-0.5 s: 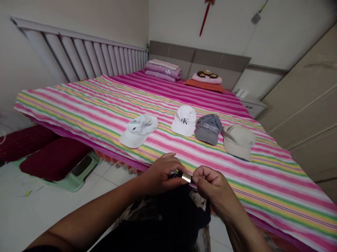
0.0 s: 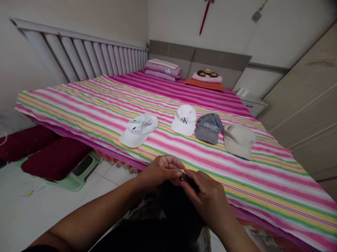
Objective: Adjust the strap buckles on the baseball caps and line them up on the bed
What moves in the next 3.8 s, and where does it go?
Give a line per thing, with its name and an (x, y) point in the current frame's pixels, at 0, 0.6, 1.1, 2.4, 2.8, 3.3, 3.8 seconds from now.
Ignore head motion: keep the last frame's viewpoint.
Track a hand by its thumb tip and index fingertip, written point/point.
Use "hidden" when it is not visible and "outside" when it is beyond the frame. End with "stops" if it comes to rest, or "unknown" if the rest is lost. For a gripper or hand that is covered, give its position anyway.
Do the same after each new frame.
left hand: (184, 174)/(183, 170) (184, 169)/(182, 171) (185, 165)/(180, 171) (187, 175)/(181, 177) (189, 178)/(187, 182) (186, 177)/(186, 179) (187, 171)/(181, 178)
right hand: (184, 181)/(181, 172) (190, 184)/(189, 186) (204, 177)/(205, 196) (190, 183)/(190, 184) (189, 180)/(188, 179) (203, 181)/(207, 195) (206, 181)/(202, 189)

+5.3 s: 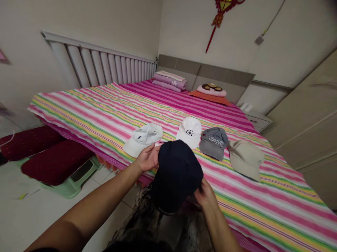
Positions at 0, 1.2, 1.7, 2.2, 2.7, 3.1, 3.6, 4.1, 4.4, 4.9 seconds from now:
dark navy baseball cap: (176, 175) (171, 178) (179, 183) (176, 156) (163, 112) (163, 124) stops
off-white baseball cap with small dark logo: (143, 139) (143, 139) (143, 139) (137, 135) (129, 142) (129, 143) (138, 147) (172, 182) (184, 199) (196, 212)
left hand: (157, 144)/(166, 146) (159, 167)/(162, 165) (135, 155)/(136, 157) (129, 149)/(128, 145) (125, 161)/(121, 153) (127, 163)/(121, 155) (135, 167)/(135, 157) (152, 194)/(161, 188) (161, 171)/(171, 175) (179, 195)/(185, 187)
right hand: (194, 171)/(194, 172) (176, 200)/(173, 195) (196, 203)/(193, 194) (191, 165)/(189, 159) (166, 124)/(165, 124) (166, 134)/(164, 135) (168, 145)/(161, 149) (189, 166)/(181, 162) (202, 189)/(193, 177) (220, 225)/(206, 200)

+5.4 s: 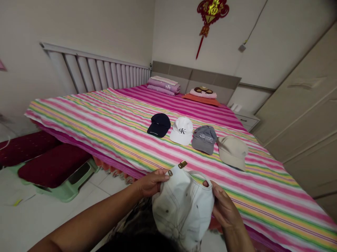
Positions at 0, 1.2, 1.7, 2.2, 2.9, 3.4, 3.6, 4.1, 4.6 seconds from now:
off-white baseball cap with small dark logo: (183, 208) (181, 219) (177, 215) (176, 217) (175, 214) (177, 215) (176, 216) (174, 216) (174, 215)
left hand: (170, 180)/(177, 176) (187, 177)/(188, 176) (193, 183)/(193, 178) (192, 182)/(188, 177) (185, 177)/(186, 173) (181, 175)/(184, 172) (183, 176)/(185, 173) (183, 180)/(184, 175) (184, 185)/(186, 177)
right hand: (213, 187)/(207, 183) (221, 199)/(213, 191) (196, 181)/(195, 185) (191, 180)/(195, 191) (197, 175)/(194, 182) (197, 177)/(193, 185) (192, 178)/(191, 187) (189, 179)/(188, 189) (186, 181)/(185, 191)

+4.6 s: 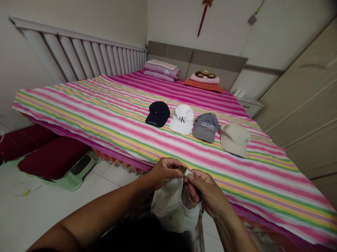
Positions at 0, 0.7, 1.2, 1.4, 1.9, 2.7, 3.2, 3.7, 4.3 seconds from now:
left hand: (184, 176)/(186, 168) (185, 180)/(187, 171) (185, 183)/(188, 174) (183, 180)/(187, 171) (182, 180)/(185, 170) (181, 174)/(183, 165) (183, 168)/(185, 163) (184, 179)/(184, 175) (189, 182)/(189, 176)
right hand: (187, 172)/(185, 182) (187, 175)/(187, 186) (187, 176)/(189, 186) (186, 176)/(187, 185) (185, 176)/(185, 184) (183, 172)/(184, 178) (190, 166)/(191, 171) (187, 177)/(189, 182) (192, 178)/(195, 186)

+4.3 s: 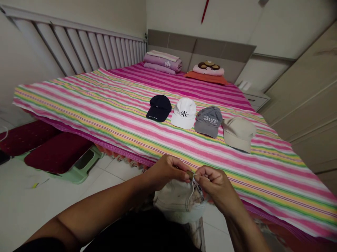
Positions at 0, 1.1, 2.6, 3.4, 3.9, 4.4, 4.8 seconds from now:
off-white baseball cap with small dark logo: (177, 202) (173, 200) (171, 194) (179, 197) (183, 190) (187, 192) (187, 198)
left hand: (191, 177)/(191, 171) (186, 171)/(188, 164) (182, 168)/(185, 163) (196, 162)/(194, 157) (189, 147)/(187, 146) (174, 172)/(183, 167) (178, 158)/(182, 165)
right hand: (194, 174)/(197, 181) (190, 167)/(192, 174) (187, 168)/(186, 176) (199, 161)/(201, 169) (203, 177)/(198, 175) (218, 177)/(211, 179) (216, 177)/(209, 180)

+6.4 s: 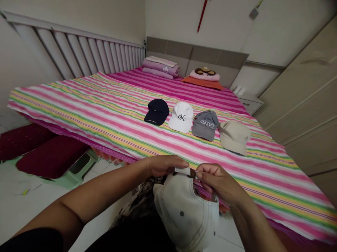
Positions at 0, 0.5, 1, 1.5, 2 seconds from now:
off-white baseball cap with small dark logo: (186, 213) (187, 213) (186, 211) (183, 205) (177, 187)
left hand: (188, 163)/(189, 175) (193, 171)/(188, 174) (192, 168)/(188, 172) (190, 161)/(189, 170) (169, 145)/(174, 154)
right hand: (195, 171)/(198, 181) (195, 171)/(200, 180) (195, 169)/(198, 176) (193, 164)/(195, 171) (198, 170)/(193, 165)

